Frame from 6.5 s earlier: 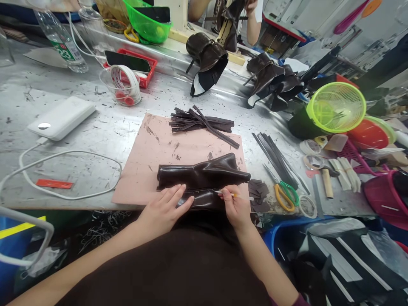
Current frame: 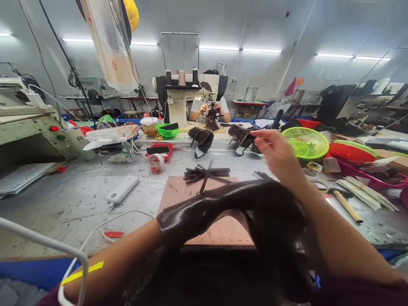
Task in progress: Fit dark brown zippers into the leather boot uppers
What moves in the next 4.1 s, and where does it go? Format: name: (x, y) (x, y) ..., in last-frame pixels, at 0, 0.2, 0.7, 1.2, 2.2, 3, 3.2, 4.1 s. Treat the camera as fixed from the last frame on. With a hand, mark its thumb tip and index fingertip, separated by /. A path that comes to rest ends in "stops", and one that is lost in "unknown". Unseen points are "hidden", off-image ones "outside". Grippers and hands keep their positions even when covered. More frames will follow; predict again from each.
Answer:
dark brown leather boot upper with strap: hidden hidden hidden (211, 211) (211, 224) stops
yellow and silver marking pen: (262, 205) (262, 205) (262, 205) (262, 205) (262, 205) (260, 208) (265, 188) (215, 240)
right hand: (255, 141)/(250, 135) (283, 158)/(282, 153) (250, 204)/(250, 195) (236, 208)/(235, 213) (229, 214)/(227, 216) (261, 197)/(266, 194) (267, 186)/(272, 192) (214, 244)/(215, 254)

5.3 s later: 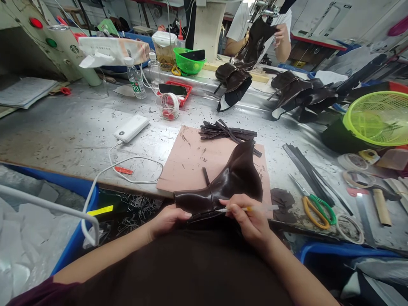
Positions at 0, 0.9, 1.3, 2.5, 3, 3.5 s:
dark brown leather boot upper with strap: (224, 187) (225, 187) (225, 187) (230, 174) (285, 71) (281, 81)
yellow and silver marking pen: (233, 210) (235, 211) (235, 210) (281, 151) hidden hidden
left hand: (190, 216)/(194, 209) (190, 215)/(195, 208) (190, 215)/(196, 208) (184, 183)/(195, 179) unknown
right hand: (230, 208)/(227, 217) (230, 207)/(227, 217) (230, 207)/(228, 217) (264, 152)/(263, 158) (313, 48)/(310, 46) (266, 137)/(260, 133)

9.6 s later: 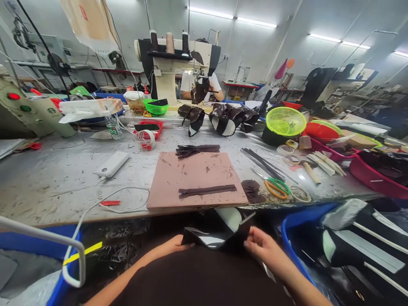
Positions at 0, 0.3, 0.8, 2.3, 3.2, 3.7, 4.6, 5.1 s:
dark leather boot upper with white lining: (217, 234) (204, 218) (195, 215) (195, 205) (202, 203) (209, 204) (218, 202) (220, 205)
dark brown zipper: (207, 190) (207, 190) (207, 190) (197, 187) (200, 187) (201, 187) (202, 187) (197, 188)
left hand: (197, 238)/(201, 243) (201, 231)/(206, 237) (182, 213)/(191, 211) (181, 200)/(183, 202) (196, 207)/(194, 194) (202, 211)/(201, 197) (213, 213)/(209, 200) (216, 194)/(219, 194)
right hand: (245, 237)/(243, 232) (212, 219)/(208, 211) (202, 208)/(205, 215) (198, 196)/(204, 201) (203, 192)/(211, 195) (208, 190)/(211, 195) (225, 190)/(225, 181) (225, 190)/(224, 180)

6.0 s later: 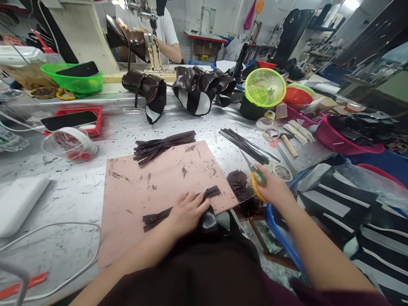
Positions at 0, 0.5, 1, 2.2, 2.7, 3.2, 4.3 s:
dark leather boot upper with white lining: (207, 223) (205, 225) (205, 225) (202, 220) (206, 224) (205, 225) (205, 237)
dark brown zipper: (173, 211) (170, 213) (169, 213) (156, 222) (162, 223) (161, 225) (156, 234)
yellow-handled scissors: (256, 180) (230, 229) (227, 227) (259, 174) stops
left hand: (199, 207)/(208, 200) (202, 208)/(207, 200) (202, 208)/(206, 202) (201, 199)/(202, 196) (204, 199)/(208, 198) (202, 201)/(206, 202) (208, 217)/(209, 207)
right hand: (257, 187)/(253, 169) (219, 225)/(217, 219) (214, 221)/(213, 218) (241, 177)/(236, 175) (210, 194)/(207, 197) (208, 196)/(205, 199) (222, 238)/(219, 236)

